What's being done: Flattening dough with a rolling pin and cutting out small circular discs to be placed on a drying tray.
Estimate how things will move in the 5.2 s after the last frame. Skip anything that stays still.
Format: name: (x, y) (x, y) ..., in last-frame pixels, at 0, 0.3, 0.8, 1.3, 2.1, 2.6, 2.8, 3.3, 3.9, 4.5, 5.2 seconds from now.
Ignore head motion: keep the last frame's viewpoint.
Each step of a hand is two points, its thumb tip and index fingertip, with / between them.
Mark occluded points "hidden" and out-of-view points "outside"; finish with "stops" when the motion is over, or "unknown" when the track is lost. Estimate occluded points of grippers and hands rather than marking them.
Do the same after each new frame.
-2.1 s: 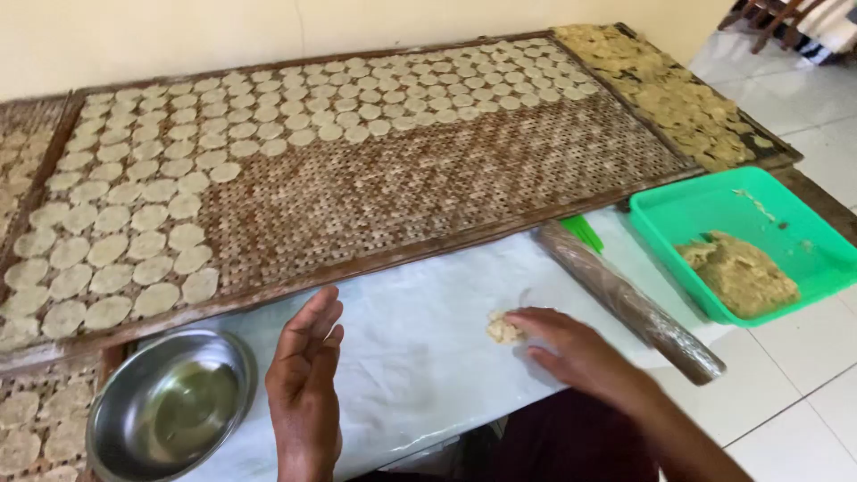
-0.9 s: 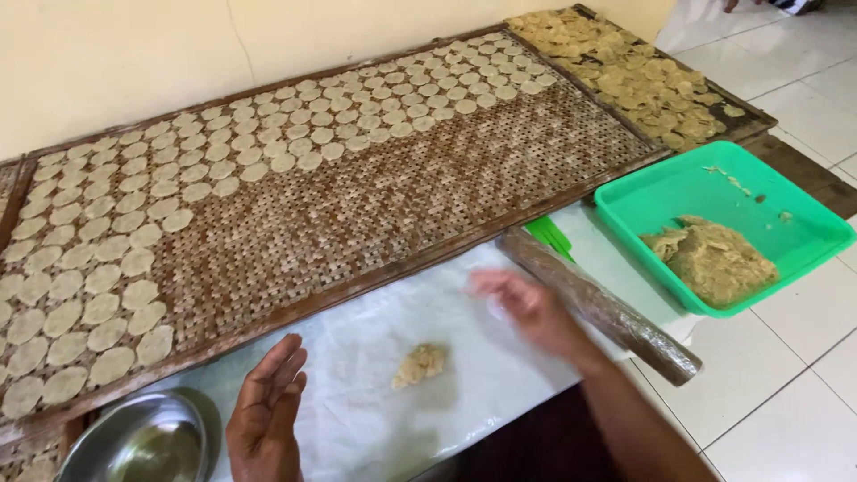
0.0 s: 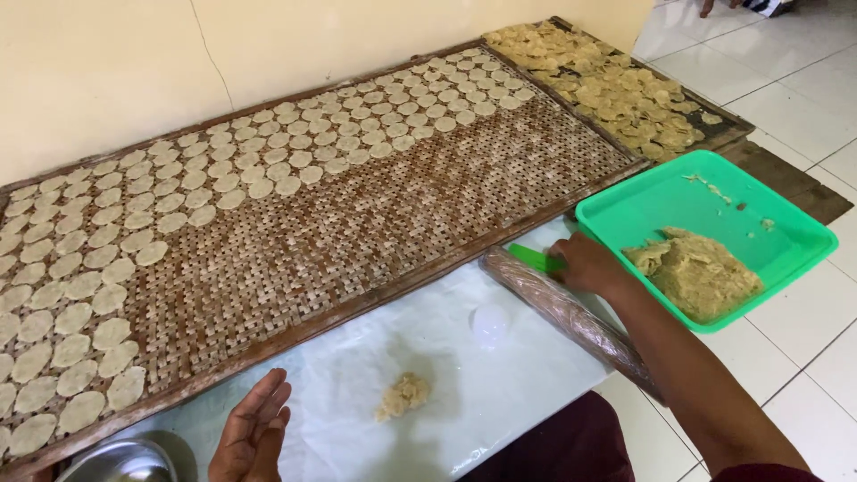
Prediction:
green plastic spatula: (549, 264) (561, 262) (686, 246) (653, 253) (690, 233) (665, 245) (636, 248) (692, 241) (659, 261) (621, 237) (477, 341)
scoop of yellowish dough: hidden hidden hidden hidden hidden hidden hidden (634, 259) (626, 251) (601, 213) (436, 328)
left hand: (275, 421)/(271, 386) (274, 425)/(274, 388) (279, 428)/(277, 392) (290, 428)/(289, 395) (299, 426)/(300, 389) (307, 421)/(311, 389) (305, 422)/(310, 392) (312, 430)/(316, 396) (316, 423)/(319, 394) (316, 428)/(322, 393) (302, 418)/(303, 376)
right hand: (558, 278)/(550, 256) (565, 271)/(569, 253) (693, 253)/(691, 238) (659, 256)/(667, 253) (701, 233)/(687, 220) (680, 259)/(647, 237) (651, 270)/(634, 258) (696, 248)/(686, 216) (666, 257)/(664, 249) (623, 232)/(616, 210) (484, 345)/(463, 315)

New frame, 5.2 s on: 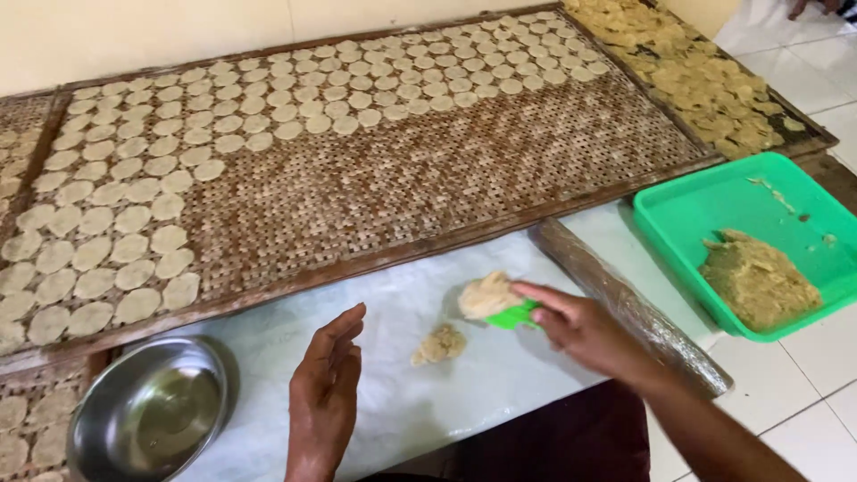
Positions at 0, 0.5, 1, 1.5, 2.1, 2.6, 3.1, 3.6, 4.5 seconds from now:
plastic-wrapped wooden rolling pin: (629, 308) (629, 308) (629, 308) (629, 308) (629, 308) (617, 294) (461, 357) (438, 338) (435, 344)
green plastic spatula: (526, 315) (461, 355) (484, 301) (588, 285) (700, 268) stops
small piece of yellowish dough: (439, 344) (439, 344) (439, 344) (439, 344) (439, 344) (439, 344) (434, 356) (429, 368) (439, 376)
scoop of yellowish dough: (487, 295) (424, 374) hidden hidden hidden hidden hidden hidden hidden
left hand: (353, 355)/(358, 315) (344, 359)/(348, 316) (345, 356)/(349, 315) (353, 361)/(359, 318) (355, 357)/(360, 318) (341, 357)/(345, 317) (377, 320)/(366, 272) (375, 317)/(350, 271) (377, 316)/(348, 273)
right hand: (532, 320)/(513, 288) (470, 394)/(425, 383) (500, 330)/(477, 283) (697, 273)/(672, 215) (539, 305)/(519, 284) (619, 325)/(637, 274) (464, 386)/(429, 327) (429, 325)/(423, 283) (425, 302)/(416, 264)

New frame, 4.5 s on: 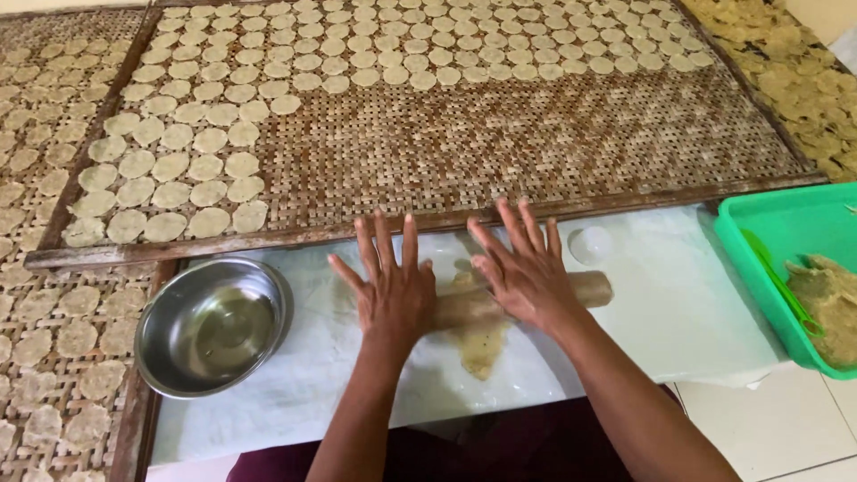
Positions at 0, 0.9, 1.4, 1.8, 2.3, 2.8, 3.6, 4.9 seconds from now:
plastic-wrapped wooden rolling pin: (482, 303) (489, 330) (492, 334) (418, 296) (431, 324) (471, 343) (477, 346) (469, 321)
small piece of yellowish dough: (479, 335) (470, 320) (479, 368) (477, 336) (478, 338) (470, 311) stops
left hand: (427, 265)/(406, 218) (443, 326)/(420, 280) (433, 368)/(415, 309) (373, 364)/(333, 303) (375, 383)/(349, 316) (440, 363)/(412, 294) (424, 345)/(398, 302) (422, 309)/(399, 270)
right hand: (478, 260)/(473, 221) (486, 313)/(485, 265) (524, 370)/(533, 323) (477, 392)/(472, 376) (528, 339)/(511, 320) (515, 311)/(512, 273) (511, 322)/(508, 277) (494, 288)/(490, 247)

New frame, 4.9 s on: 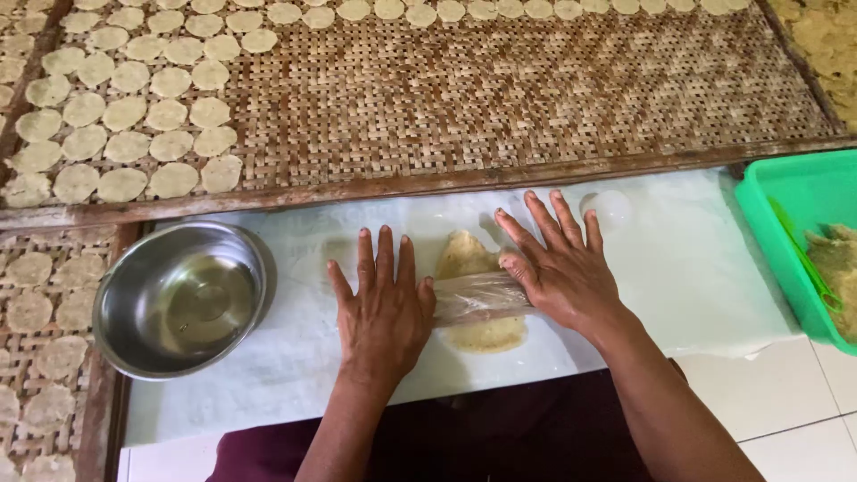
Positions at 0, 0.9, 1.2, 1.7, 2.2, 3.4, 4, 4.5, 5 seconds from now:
plastic-wrapped wooden rolling pin: (478, 297) (483, 356) (481, 344) (485, 367) (477, 276) (469, 252) (473, 270) (478, 311) (482, 334)
left hand: (425, 282)/(401, 238) (420, 390)/(400, 329) (418, 381)/(409, 303) (450, 408)/(418, 327) (437, 245)/(413, 189) (426, 202)/(397, 148) (433, 249)/(416, 194) (434, 303)/(406, 255) (443, 369)/(410, 307)
right hand: (506, 261)/(502, 215) (514, 373)/(534, 299) (521, 377)/(515, 275) (515, 400)/(528, 317) (510, 238)/(503, 194) (497, 186)/(496, 139) (493, 230)/(488, 183) (499, 292)/(501, 236) (512, 347)/(526, 280)

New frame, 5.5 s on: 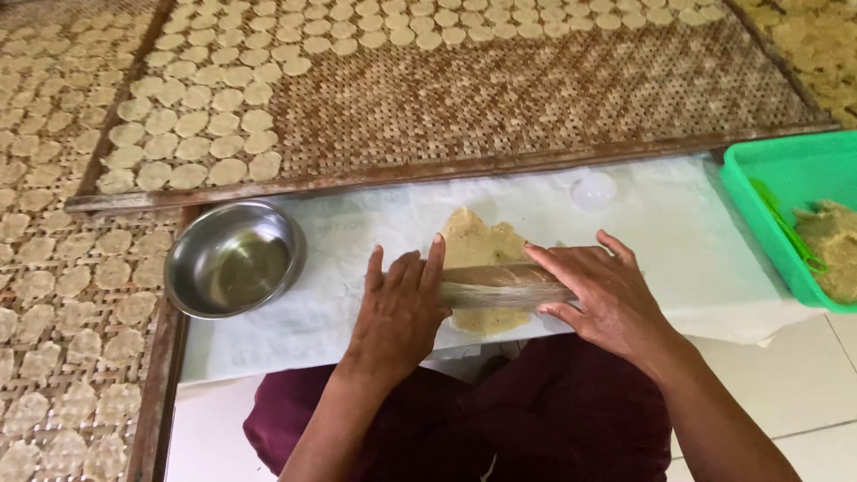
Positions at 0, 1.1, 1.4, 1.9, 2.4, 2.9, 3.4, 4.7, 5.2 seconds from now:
plastic-wrapped wooden rolling pin: (498, 287) (488, 230) (490, 258) (499, 312) (490, 248) (495, 278) (503, 314) (491, 305) (483, 259)
left hand: (448, 315)/(435, 242) (450, 190)/(432, 138) (448, 244)/(425, 201) (467, 350)/(433, 292) (457, 223)/(428, 174) (451, 308)/(442, 258) (459, 338)/(450, 283) (459, 320)/(438, 266) (452, 285)/(431, 233)
right hand: (542, 318)/(528, 250) (506, 189)/(500, 147) (504, 249)/(502, 203) (526, 344)/(536, 275) (506, 225)/(506, 185) (518, 299)/(511, 241) (528, 344)/(525, 282) (522, 309)/(513, 247) (507, 285)/(503, 226)

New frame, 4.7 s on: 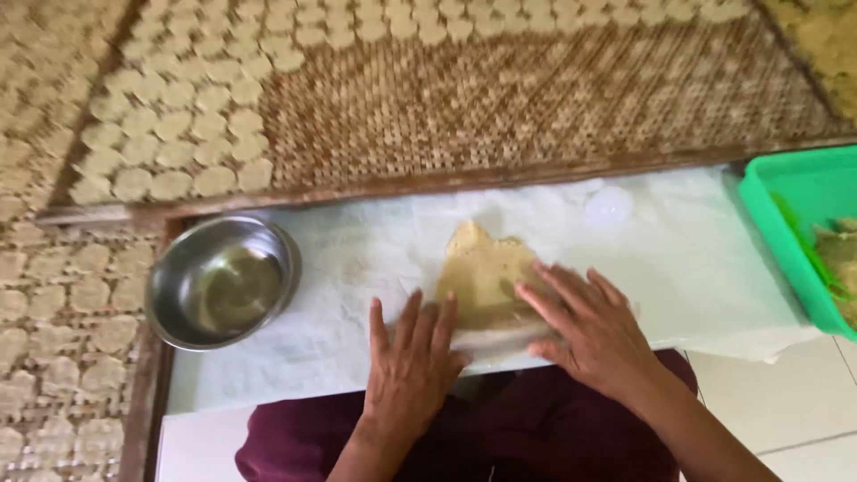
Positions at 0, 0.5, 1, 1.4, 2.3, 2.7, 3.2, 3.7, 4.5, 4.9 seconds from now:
plastic-wrapped wooden rolling pin: (498, 341) (490, 287) (483, 227) (479, 201) (493, 280) (501, 318) (503, 352) (491, 269) (504, 336) (513, 341)
small piece of yellowish dough: (487, 285) (488, 293) (486, 262) (487, 249) (482, 259) (487, 288) (481, 279) (486, 266) (485, 278) (487, 289)
left hand: (462, 355)/(441, 297) (455, 314)/(434, 259) (453, 216)/(428, 161) (442, 178)/(427, 127) (450, 311)/(428, 259) (457, 329)/(438, 271) (463, 381)/(440, 323) (447, 227)/(426, 177) (461, 354)/(430, 296) (439, 367)/(441, 302)
right hand: (532, 347)/(523, 278) (515, 316)/(512, 252) (508, 209)/(499, 164) (498, 165)/(488, 131) (526, 308)/(528, 240) (536, 323)/(534, 268) (538, 377)/(538, 310) (520, 223)/(513, 181) (550, 352)/(556, 281) (566, 369)/(556, 302)

